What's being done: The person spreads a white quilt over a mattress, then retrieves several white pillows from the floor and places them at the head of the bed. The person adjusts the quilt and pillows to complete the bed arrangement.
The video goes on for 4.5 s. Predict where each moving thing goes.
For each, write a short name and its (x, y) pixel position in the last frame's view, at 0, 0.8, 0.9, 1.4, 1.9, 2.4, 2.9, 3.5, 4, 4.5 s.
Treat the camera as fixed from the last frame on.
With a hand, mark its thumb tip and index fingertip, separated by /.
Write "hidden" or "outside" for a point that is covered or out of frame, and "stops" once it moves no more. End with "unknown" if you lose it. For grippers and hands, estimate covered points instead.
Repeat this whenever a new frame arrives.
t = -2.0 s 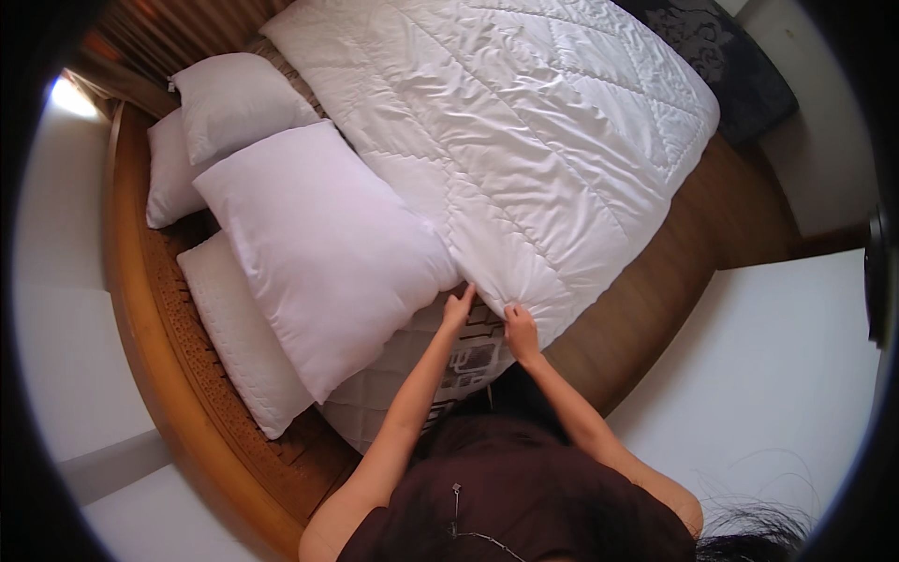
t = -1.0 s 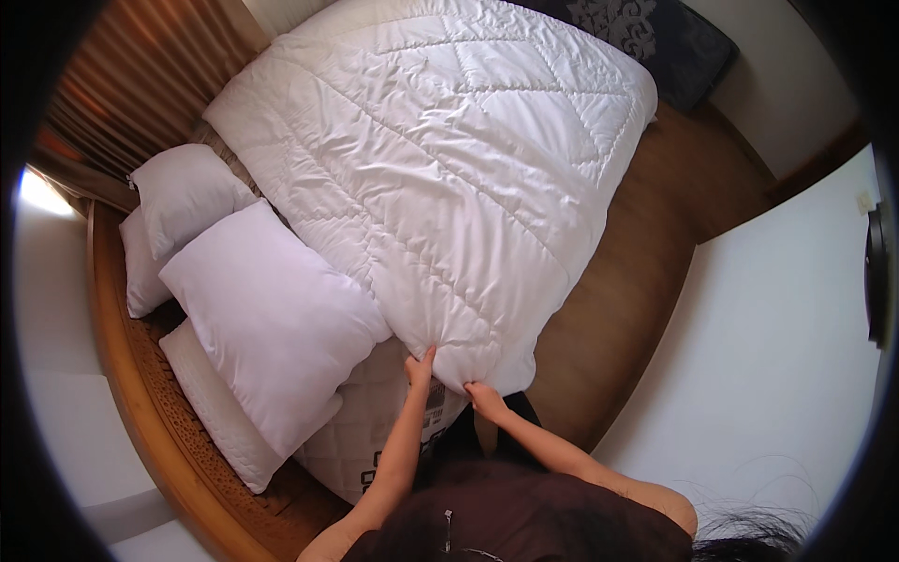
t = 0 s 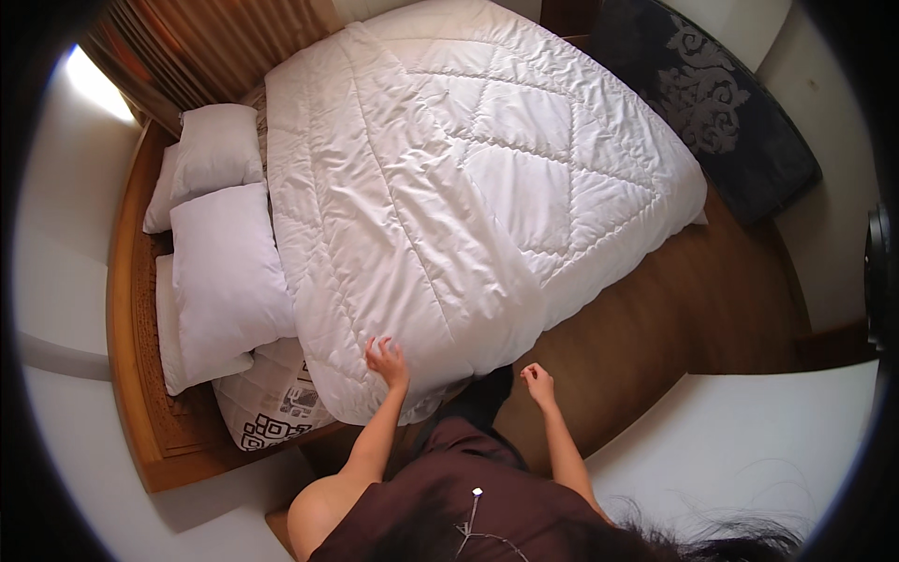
white quilt: (457, 190) (457, 190) (457, 190) (389, 104) (389, 108) (399, 119) (409, 120) (401, 129) (403, 141) (424, 171)
left hand: (396, 347)/(388, 340) (330, 239)/(328, 243) (320, 232)/(319, 235) (280, 183)/(273, 184) (273, 163)/(270, 166) (272, 164)/(263, 160) (258, 132)/(257, 130) (273, 172)/(265, 167) (287, 210)/(277, 203) (338, 356)/(319, 354)
right hand: (527, 368)/(526, 370) (427, 215)/(424, 209) (413, 198)/(409, 189) (397, 185)/(392, 171) (402, 185)/(395, 173) (404, 184)/(399, 173) (407, 181)/(404, 174) (405, 185)/(399, 176) (397, 181)/(391, 171) (455, 204)/(466, 194)

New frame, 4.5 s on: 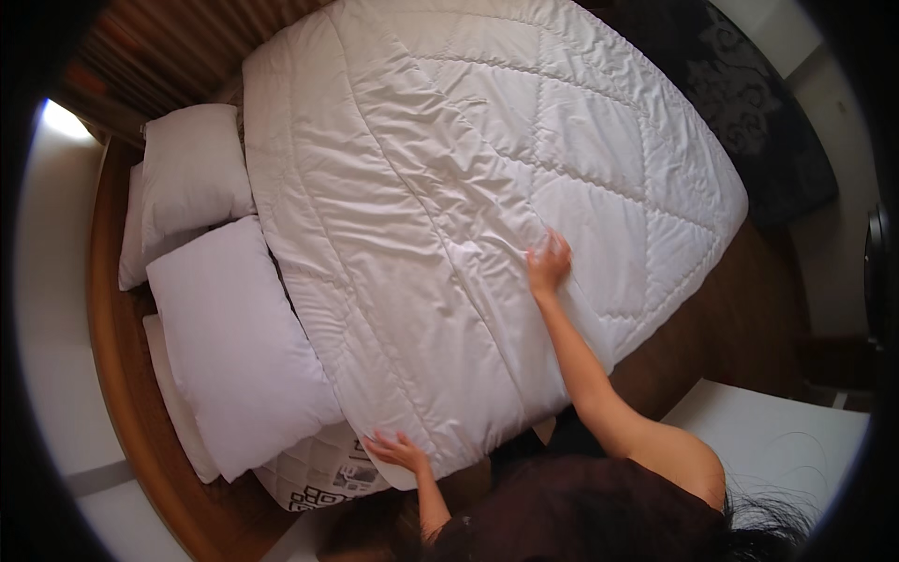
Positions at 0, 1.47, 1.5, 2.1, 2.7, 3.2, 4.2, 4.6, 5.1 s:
white quilt: (478, 197) (507, 168) stops
white pillow: hidden (711, 188) (711, 188) (711, 188) (711, 188) (711, 188) (699, 182) (743, 182) (780, 225)
left hand: (396, 430)/(373, 431) (585, 382)/(572, 382) (592, 374)/(580, 375) (699, 290)/(695, 291) (746, 259)/(742, 263) (734, 229)/(732, 232) (694, 196)/(687, 201) (732, 179)/(724, 184) (773, 251)/(769, 262)
right hand: (527, 252)/(540, 241) (707, 408)/(705, 408) (708, 409)/(707, 407) (723, 383)/(720, 382) (778, 307)/(776, 306) (767, 227)/(765, 228) (712, 195)/(712, 199) (746, 176)/(745, 181) (771, 191)/(767, 190)

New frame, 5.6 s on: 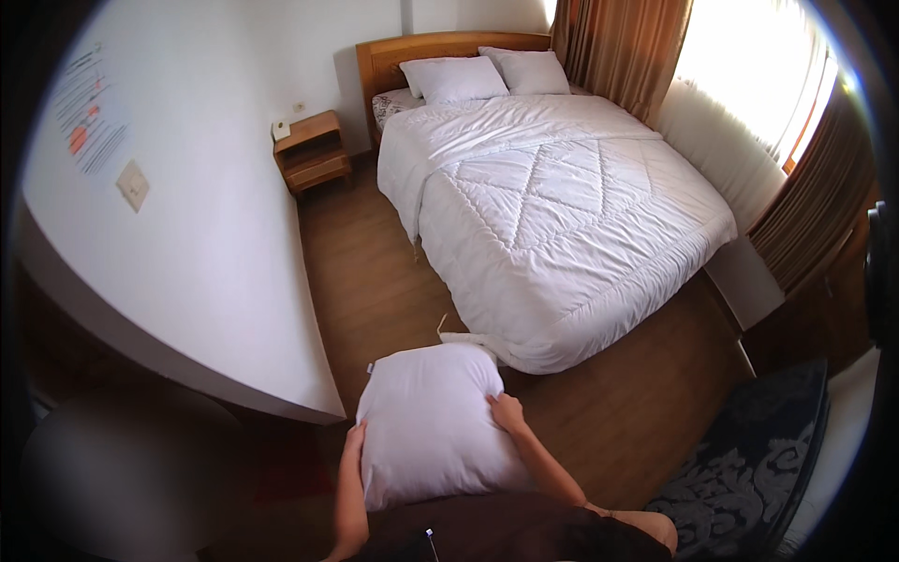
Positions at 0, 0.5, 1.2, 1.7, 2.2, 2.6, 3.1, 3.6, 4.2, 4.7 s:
white pillow: (435, 429) (380, 330) (345, 134) (413, 82) (468, 71) (503, 65) (522, 86) stops
left hand: (369, 418)/(374, 425) (321, 343)/(333, 352) (310, 172)/(318, 176) (379, 78)/(382, 83) (450, 51)/(452, 55) (495, 42)/(497, 47) (515, 71)/(510, 73) (506, 66)/(501, 60) (409, 127)/(409, 128) (405, 176)/(403, 178)
right hand: (489, 396)/(501, 403) (410, 287)/(422, 297) (368, 116)/(370, 115) (441, 91)/(444, 91) (484, 98)/(483, 103) (519, 88)/(516, 95) (526, 101)/(534, 108) (517, 108)/(520, 108) (380, 216)/(380, 215) (350, 199)/(356, 201)

